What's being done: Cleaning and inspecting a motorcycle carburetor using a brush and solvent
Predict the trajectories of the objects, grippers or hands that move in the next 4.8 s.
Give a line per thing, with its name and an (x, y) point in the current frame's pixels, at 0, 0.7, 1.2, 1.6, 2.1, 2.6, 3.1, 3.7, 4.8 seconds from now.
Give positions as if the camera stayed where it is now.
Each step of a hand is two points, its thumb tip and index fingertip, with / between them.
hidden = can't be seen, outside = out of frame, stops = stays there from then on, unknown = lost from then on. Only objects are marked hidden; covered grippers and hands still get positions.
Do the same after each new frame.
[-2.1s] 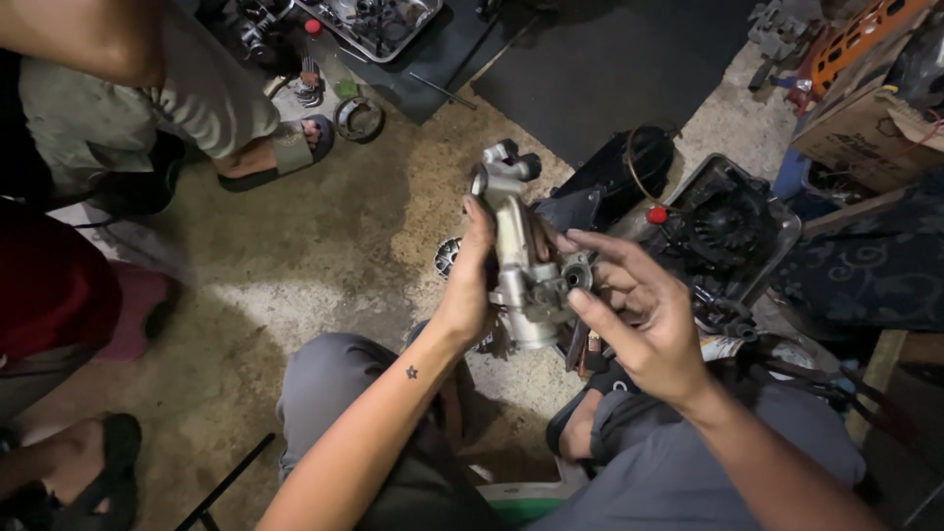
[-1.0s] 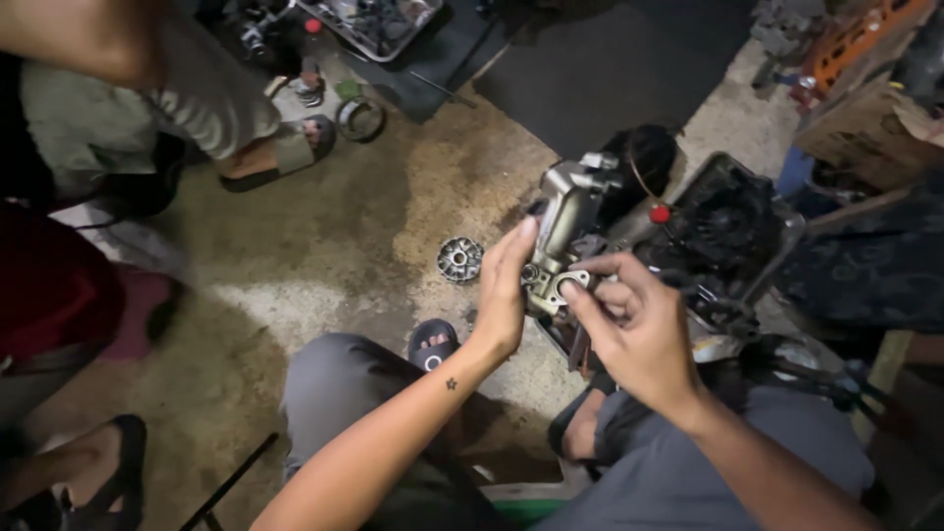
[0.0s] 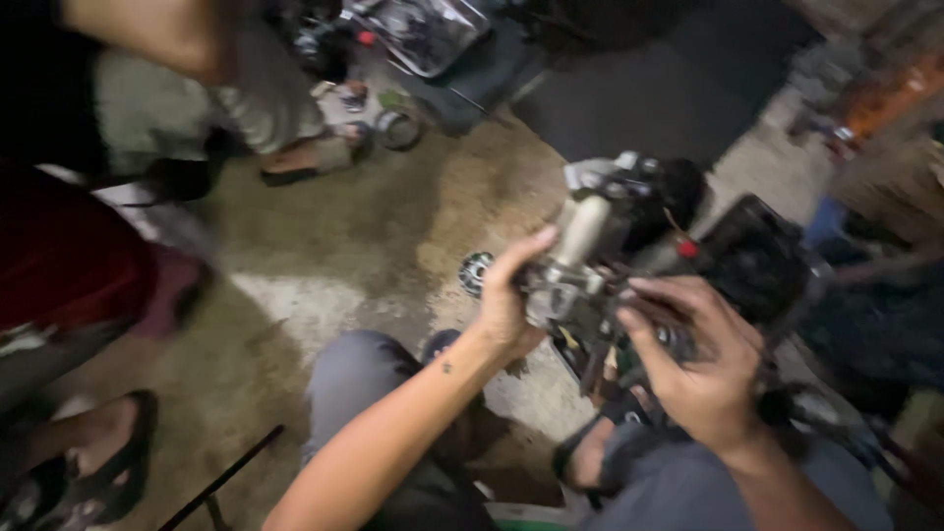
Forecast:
silver metal carburetor: (584, 248) (608, 224) (644, 242) (583, 309) (556, 252) (556, 279) (568, 297) (569, 287) (546, 328)
left hand: (554, 237)/(586, 238) (592, 250)/(609, 203) (547, 194)/(606, 229) (590, 240)/(601, 295) (530, 188)/(572, 207) (543, 200)/(580, 228) (552, 223)/(579, 218) (546, 205)/(592, 221) (511, 267)/(546, 256)
right hand: (627, 313)/(637, 291) (607, 295)/(622, 252) (645, 302)/(672, 243) (644, 324)/(602, 267) (663, 283)/(645, 266) (632, 300)/(653, 291) (627, 325)/(636, 295) (641, 308)/(645, 283) (594, 337)/(583, 314)

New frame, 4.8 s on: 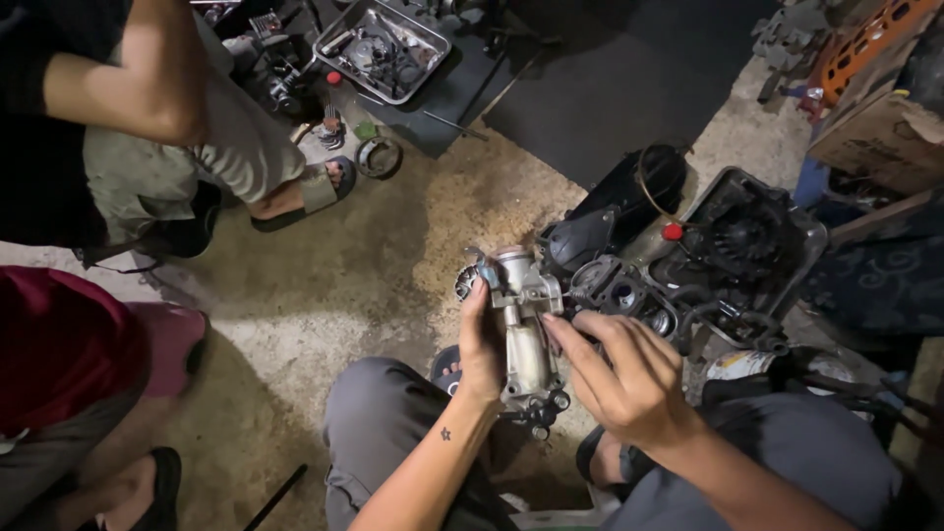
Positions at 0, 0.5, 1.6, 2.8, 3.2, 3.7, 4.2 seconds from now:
silver metal carburetor: (527, 333) (534, 334) (559, 277) stops
left hand: (483, 280)/(517, 263) (487, 281)/(537, 246) (514, 225)/(555, 231) (517, 247)/(544, 242) stops
right hand: (568, 337)/(553, 317) (572, 331)/(557, 316) (587, 265)/(592, 259) (574, 269)/(591, 256) stops

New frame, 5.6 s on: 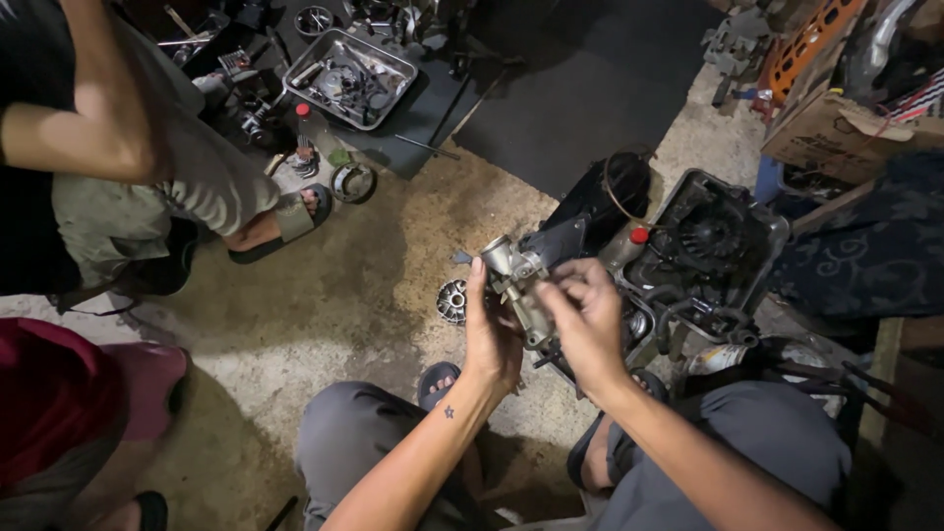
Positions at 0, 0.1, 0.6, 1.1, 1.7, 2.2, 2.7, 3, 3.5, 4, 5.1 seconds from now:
left hand: (479, 268)/(508, 262) (481, 266)/(508, 261) (478, 268)/(502, 262) (476, 264)/(503, 258) (471, 262)/(501, 258) (462, 252)/(507, 255) (447, 255)/(513, 261) (454, 257)/(509, 262) (460, 254)/(501, 259) (464, 258)/(495, 260) (472, 263)/(503, 259)

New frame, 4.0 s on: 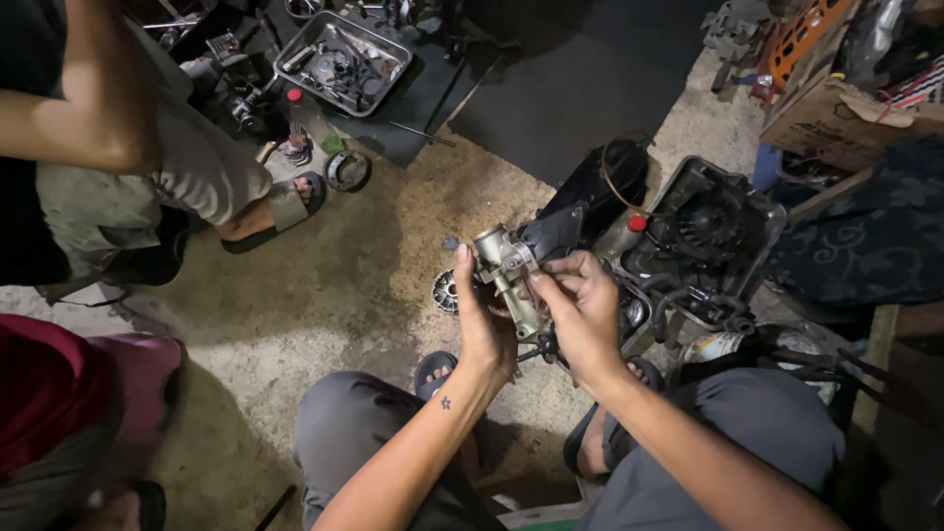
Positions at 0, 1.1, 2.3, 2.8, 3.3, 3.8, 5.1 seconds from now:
left hand: (464, 247)/(494, 250) (472, 252)/(502, 249) (471, 248)/(491, 237) (471, 249)/(495, 240) (467, 246)/(492, 237) (472, 244)/(489, 234) (435, 236)/(492, 239)

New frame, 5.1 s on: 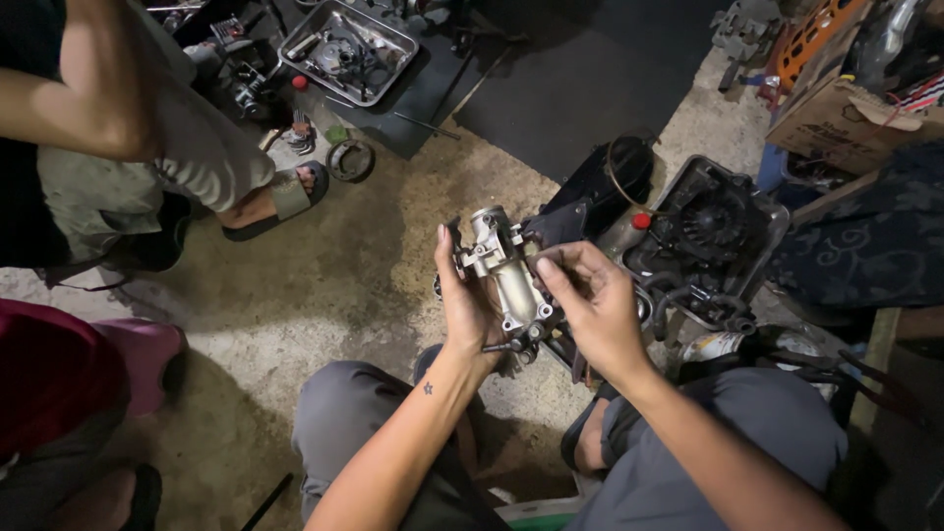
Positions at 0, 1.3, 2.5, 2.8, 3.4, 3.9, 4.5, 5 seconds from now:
silver metal carburetor: (507, 277) (524, 288) stops
left hand: (441, 226)/(498, 231) (479, 218)/(533, 246) (484, 219)/(521, 250) (482, 223)/(515, 256) stops
right hand: (540, 262)/(539, 256) (542, 274)/(549, 275) (533, 263)/(546, 268) (532, 264)/(545, 267) (541, 269)/(553, 263) (537, 271)/(547, 267) (532, 266)/(542, 266) (546, 266)/(558, 265)

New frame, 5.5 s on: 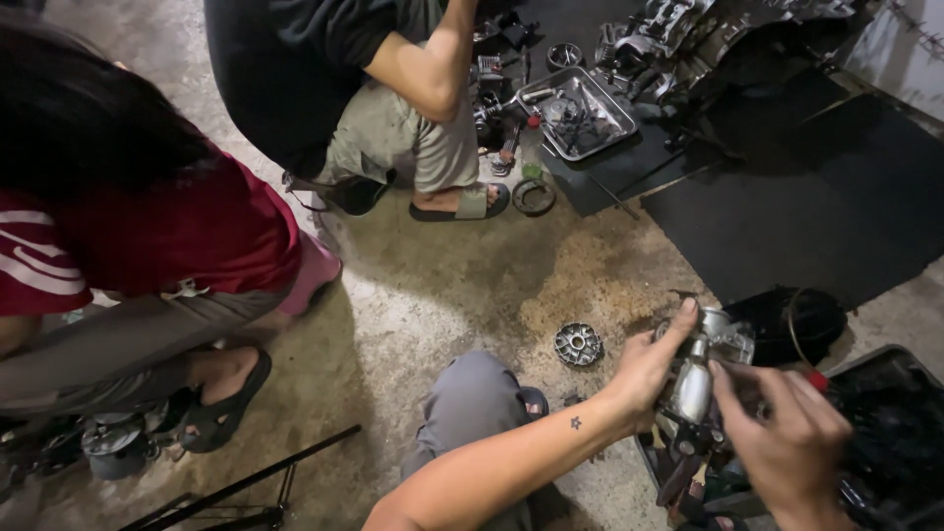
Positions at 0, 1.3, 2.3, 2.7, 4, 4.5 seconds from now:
left hand: (692, 307)/(697, 351) (683, 306)/(687, 346) (691, 310)/(696, 353) (669, 293)/(692, 333) (722, 319)/(719, 358) (740, 336)/(731, 362)
right hand: (719, 373)/(734, 375) (714, 370)/(730, 372) (711, 369)/(727, 376) (795, 372)/(808, 372) (764, 374)/(765, 356) (773, 381)/(766, 361)

